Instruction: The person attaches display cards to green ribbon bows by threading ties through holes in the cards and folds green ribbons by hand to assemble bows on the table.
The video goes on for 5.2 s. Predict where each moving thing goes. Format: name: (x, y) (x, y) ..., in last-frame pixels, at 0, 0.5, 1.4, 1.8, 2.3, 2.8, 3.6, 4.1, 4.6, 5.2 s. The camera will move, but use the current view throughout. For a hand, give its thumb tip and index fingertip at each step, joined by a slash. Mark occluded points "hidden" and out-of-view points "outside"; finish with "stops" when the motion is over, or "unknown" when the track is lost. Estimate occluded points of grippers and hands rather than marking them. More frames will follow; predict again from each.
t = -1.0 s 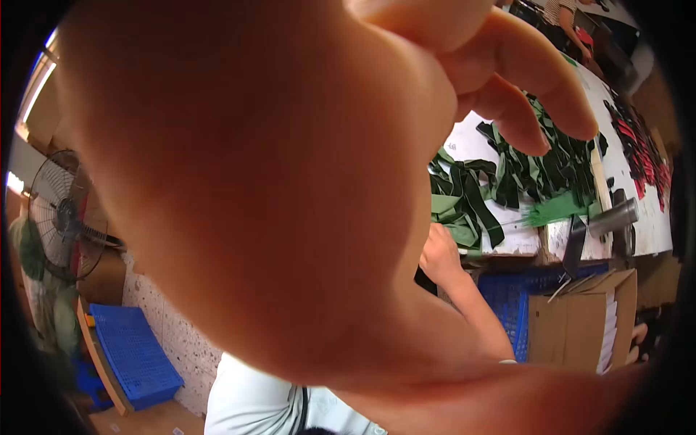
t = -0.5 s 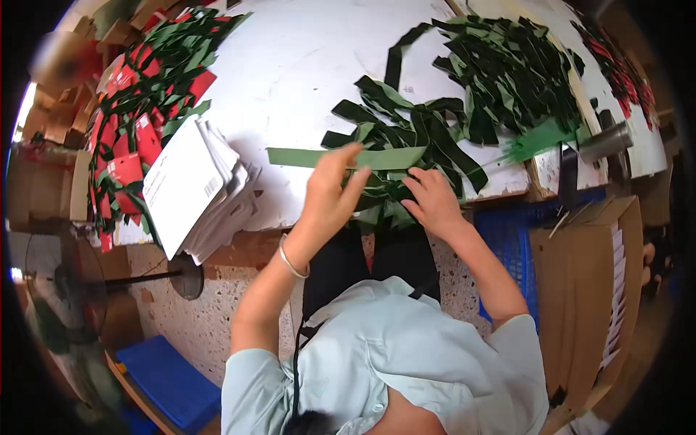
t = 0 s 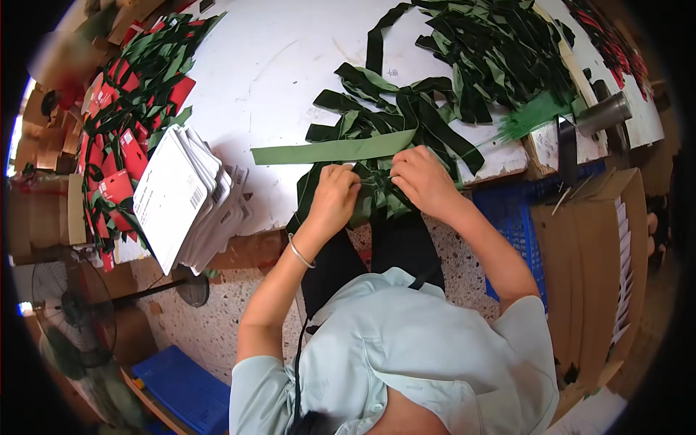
green velvet ribbon bow: (373, 182) (364, 179) (372, 185) (375, 199) (373, 197) (370, 200) (350, 191) (340, 185) (338, 171) (372, 170)
left hand: (355, 188)/(356, 181) (337, 167)/(333, 165) (366, 195)/(368, 195) (367, 199)/(363, 194) (359, 207)/(356, 209) (359, 216)/(355, 208) (310, 201)/(315, 200) (317, 200)/(311, 193) (281, 183)/(276, 174) (359, 177)/(360, 167)
right hand: (397, 181)/(399, 175) (391, 156)/(394, 148) (389, 196)/(388, 189) (388, 206)/(392, 221) (425, 185)/(415, 170) (416, 163)/(425, 175) (376, 171)/(391, 170) (370, 164)/(384, 161) (390, 144)/(398, 140) (464, 171)/(463, 162)

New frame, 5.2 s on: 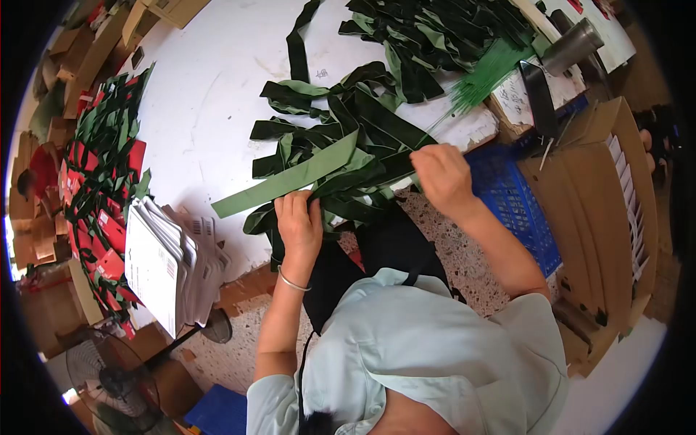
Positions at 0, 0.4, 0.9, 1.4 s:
green velvet ribbon bow: (320, 192) (318, 195) (303, 202) (302, 201)
left hand: (313, 200)/(309, 191) (313, 201)/(309, 193) (305, 206)/(300, 196) (296, 208)/(291, 196)
right hand: (420, 164)/(416, 155) (439, 145)/(433, 135) (405, 164)/(393, 156) (329, 191)/(323, 188)

